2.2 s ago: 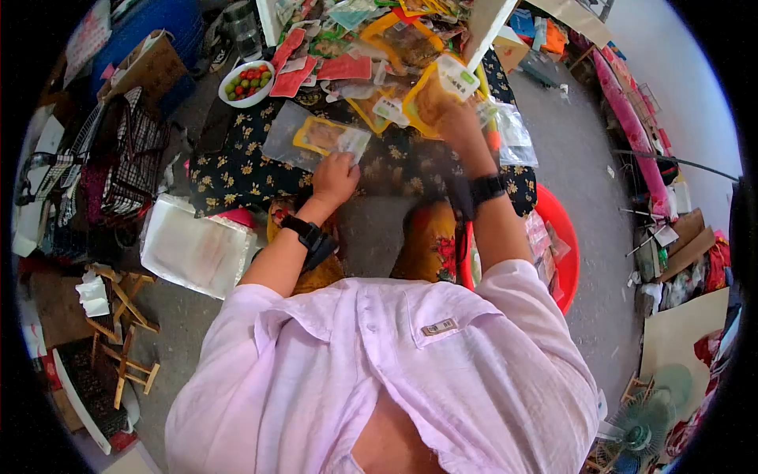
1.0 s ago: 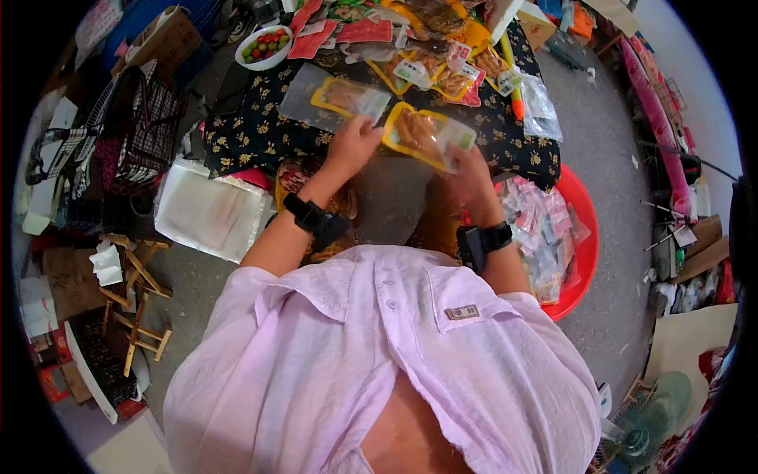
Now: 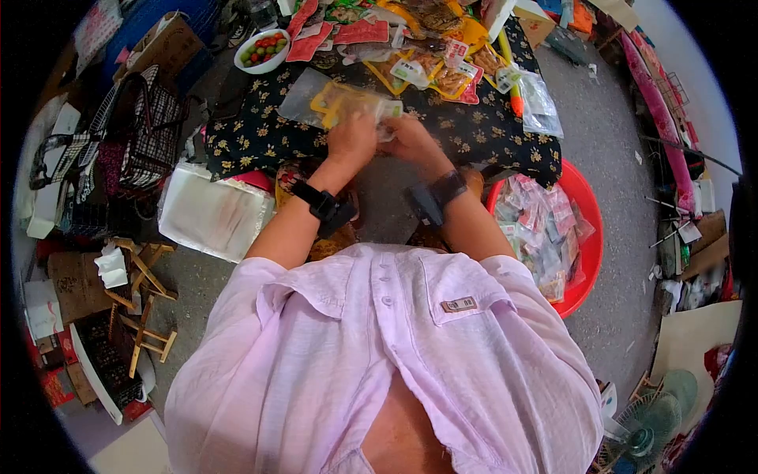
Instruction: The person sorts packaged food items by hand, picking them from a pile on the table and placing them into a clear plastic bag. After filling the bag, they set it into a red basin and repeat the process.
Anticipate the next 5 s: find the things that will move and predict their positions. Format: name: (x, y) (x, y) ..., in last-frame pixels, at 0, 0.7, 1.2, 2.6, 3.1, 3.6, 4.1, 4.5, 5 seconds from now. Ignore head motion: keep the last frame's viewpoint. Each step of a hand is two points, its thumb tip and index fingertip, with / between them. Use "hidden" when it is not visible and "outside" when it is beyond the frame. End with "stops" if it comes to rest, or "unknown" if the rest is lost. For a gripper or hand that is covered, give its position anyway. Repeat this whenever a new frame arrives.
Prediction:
yellow snack packet with white label: (359, 110) (336, 117) (335, 111) (327, 118) (327, 118) (329, 117) (325, 116) (315, 115) hidden
yellow snack packet with white label: (397, 71) (397, 71) (398, 69) (385, 122) (423, 139) (412, 143) (392, 142) (367, 116) (348, 108)
left hand: (370, 126)/(367, 124) (361, 139)/(357, 139) (368, 144)/(360, 138) (375, 132)/(379, 123) (391, 141)/(392, 136) (359, 134)/(354, 136) (356, 129)/(352, 130) (359, 132)/(355, 130) (361, 138)/(359, 130)
right hand: (378, 127)/(376, 121) (374, 123)/(376, 124) (421, 81)/(426, 67) (396, 142)/(398, 132) (453, 153)/(445, 144) (445, 155)/(441, 154) (425, 146)/(419, 142) (394, 120)/(388, 116) (377, 123)/(376, 120)

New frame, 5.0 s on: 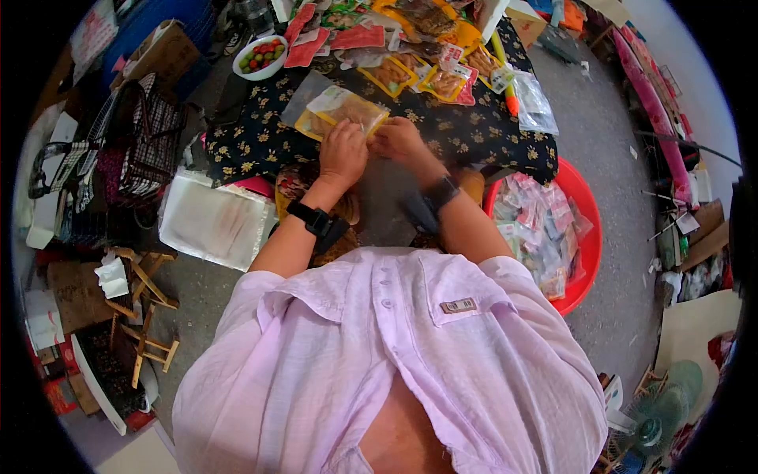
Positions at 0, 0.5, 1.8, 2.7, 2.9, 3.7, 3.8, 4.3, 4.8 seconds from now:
clear plastic bag: (335, 111) (336, 113) (430, 201) (554, 254) (572, 267) (540, 274) stops
left hand: (362, 140)/(360, 133) (353, 158)/(352, 146) (388, 154)/(393, 155) (422, 234)/(422, 229) (422, 251)/(422, 248) (409, 246)/(410, 245) (412, 255)/(410, 257) (411, 263)/(413, 262) (305, 180)/(307, 170)
right hand: (377, 125)/(376, 123) (392, 108)/(391, 104) (435, 194)/(434, 170) (572, 252)/(571, 255) (582, 258)/(582, 260) (458, 201)/(458, 196) (449, 197)/(451, 191) (429, 198)/(437, 185) (428, 196)/(436, 179)

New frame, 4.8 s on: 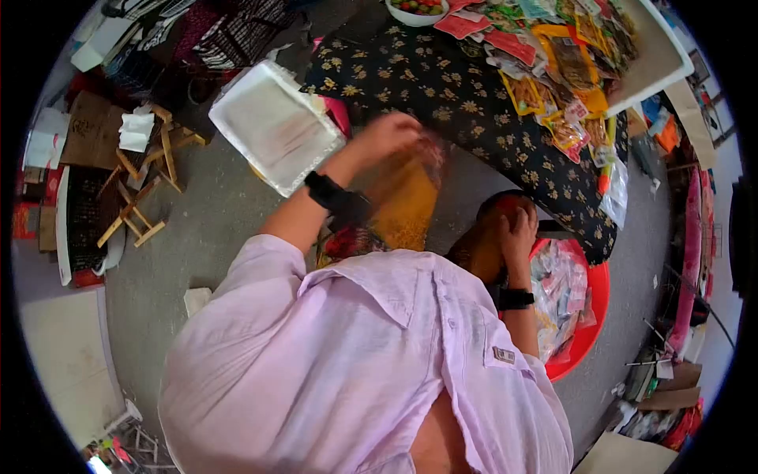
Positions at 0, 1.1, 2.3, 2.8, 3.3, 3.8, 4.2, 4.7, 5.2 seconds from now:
clear plastic bag: hidden (273, 120) (400, 134) (431, 157) (450, 140) (468, 71) (454, 82) stops
yellow snack packet with white label: (521, 92) (521, 92) (521, 92) (521, 92) (521, 92) (521, 92) (519, 92) (506, 92) (514, 112)
left hand: (416, 136)/(419, 128) (273, 130)/(270, 131) (412, 156)/(410, 162) (447, 177)/(444, 184) (445, 191)/(452, 172) (478, 114)/(487, 100) (471, 120)/(474, 109) stops
right hand: (504, 218)/(519, 207) (506, 215)/(518, 205) (449, 157)/(447, 157) (459, 173)/(456, 172) (453, 177)/(453, 176) (483, 117)/(481, 121) (529, 99)/(535, 96) (517, 122)/(522, 113) (518, 135)/(524, 132)

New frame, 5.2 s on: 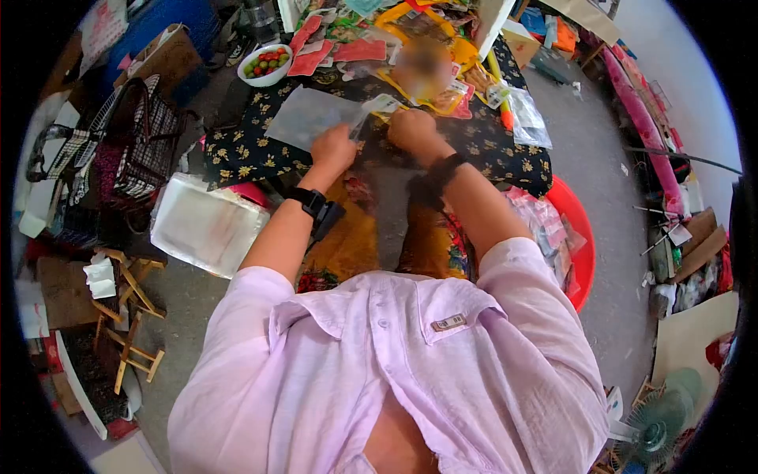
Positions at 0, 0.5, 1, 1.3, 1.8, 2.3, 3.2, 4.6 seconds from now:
clear plastic bag: (315, 120) (324, 122) (325, 123) (323, 123) (327, 124) (335, 121) stops
yellow snack packet with white label: (388, 109) (416, 110) (389, 112) (392, 118) (372, 118) (353, 118) (338, 113) (341, 116)
yellow snack packet with white label: (445, 98) (445, 98) (445, 98) (445, 98) (445, 98) (445, 98) (454, 92) (423, 146)
left hand: (347, 139)/(344, 135) (359, 139)/(355, 135) (361, 138)/(359, 135) (364, 140)/(361, 135) (363, 137)/(363, 130) (365, 139)/(363, 129) (368, 142)/(364, 130) (414, 140)/(416, 132)
right hand: (395, 129)/(401, 123) (424, 121)/(419, 115) (385, 127)/(384, 127) (415, 116)/(415, 113) (388, 129)/(382, 128) (382, 126)/(382, 125) (447, 97)/(448, 96) (450, 162)/(448, 150)

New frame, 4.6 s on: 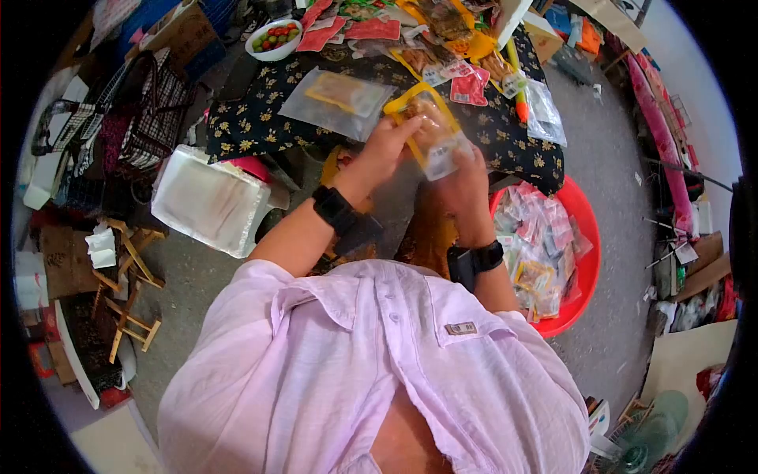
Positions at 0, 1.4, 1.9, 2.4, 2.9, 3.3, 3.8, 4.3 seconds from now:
clear plastic bag: (336, 102) (341, 97) (337, 93) (328, 90) (328, 88) (328, 75) (328, 75) (335, 88)
yellow snack packet with white label: (428, 129) (357, 112) (338, 106) (329, 103) (324, 98) stops
yellow snack packet with white label: (423, 65) (423, 65) (423, 65) (420, 58) (432, 86) (433, 141) (390, 97) (433, 120)
left hand: (419, 122)/(422, 114) (377, 121)/(373, 119) (372, 124)/(369, 128) (365, 128)/(360, 124) (364, 125)/(358, 109) (424, 142)/(427, 119) (382, 86)/(387, 78) (374, 122)/(363, 104)
right hand: (456, 148)/(455, 136) (397, 121)/(398, 116) (414, 89)/(416, 85) (428, 79)/(430, 75) (452, 75)/(451, 77) (437, 116)/(433, 113) (428, 142)/(416, 136) (451, 139)/(446, 128)

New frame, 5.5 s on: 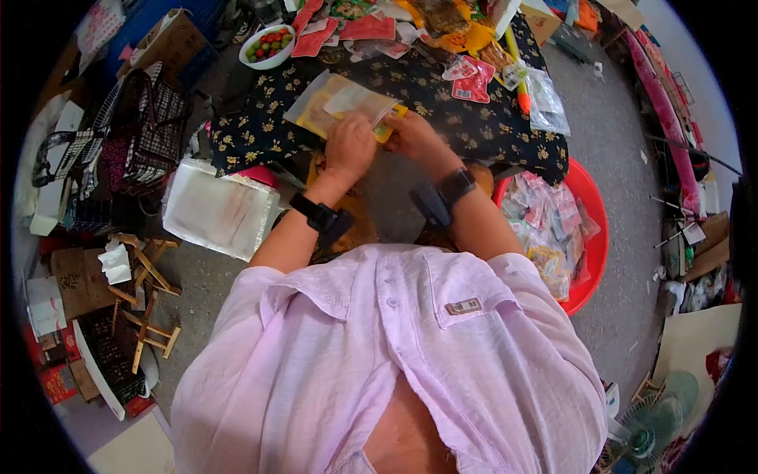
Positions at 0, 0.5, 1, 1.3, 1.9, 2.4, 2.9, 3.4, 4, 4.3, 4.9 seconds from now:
clear plastic bag: (338, 109) (338, 108) (341, 109) (350, 98) (425, 184) (549, 203) (552, 254) (565, 254) hidden hidden hidden
yellow snack packet with white label: (366, 111) (349, 101) (352, 100) hidden hidden hidden hidden hidden hidden hidden hidden
left hand: (370, 131)/(366, 125) (371, 134)/(369, 123) (362, 147)/(364, 136) (343, 106)/(341, 102) (397, 133)/(404, 134) (386, 169)/(386, 164) (364, 187)/(364, 179) (369, 187)/(368, 179) (289, 190)/(283, 185) (218, 208)/(209, 200) (217, 217)/(216, 218)
right hand: (383, 134)/(382, 125) (379, 110)/(375, 109) (402, 111)/(396, 98) (396, 95)/(393, 88) (423, 155)/(427, 144) (551, 203)/(556, 201) (569, 247)/(570, 249) (552, 227)/(551, 227) (449, 186)/(451, 176) (441, 183)/(443, 175) (436, 182)/(436, 173)

